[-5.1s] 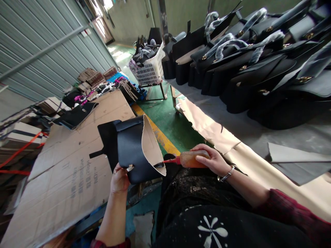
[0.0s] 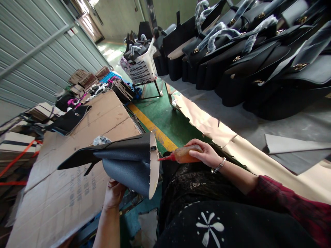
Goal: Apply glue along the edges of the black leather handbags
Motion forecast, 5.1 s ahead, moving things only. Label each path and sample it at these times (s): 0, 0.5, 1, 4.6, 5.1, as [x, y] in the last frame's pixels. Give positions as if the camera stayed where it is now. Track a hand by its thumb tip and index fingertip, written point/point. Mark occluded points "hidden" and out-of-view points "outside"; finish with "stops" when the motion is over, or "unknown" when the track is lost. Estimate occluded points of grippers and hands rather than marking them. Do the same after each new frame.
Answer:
glue bottle with red nozzle: [185, 154] [185, 151] [186, 162] hidden [287, 180]
right hand: [188, 152]/[187, 148] [188, 150]/[187, 146] [190, 158]/[188, 154] unknown

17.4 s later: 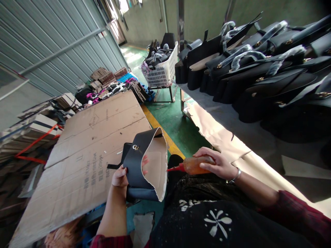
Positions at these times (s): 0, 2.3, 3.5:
glue bottle with red nozzle: [196, 165] [197, 167] [197, 183]
right hand: [200, 164]/[196, 158] [201, 166]/[198, 161] [203, 179]/[198, 174]

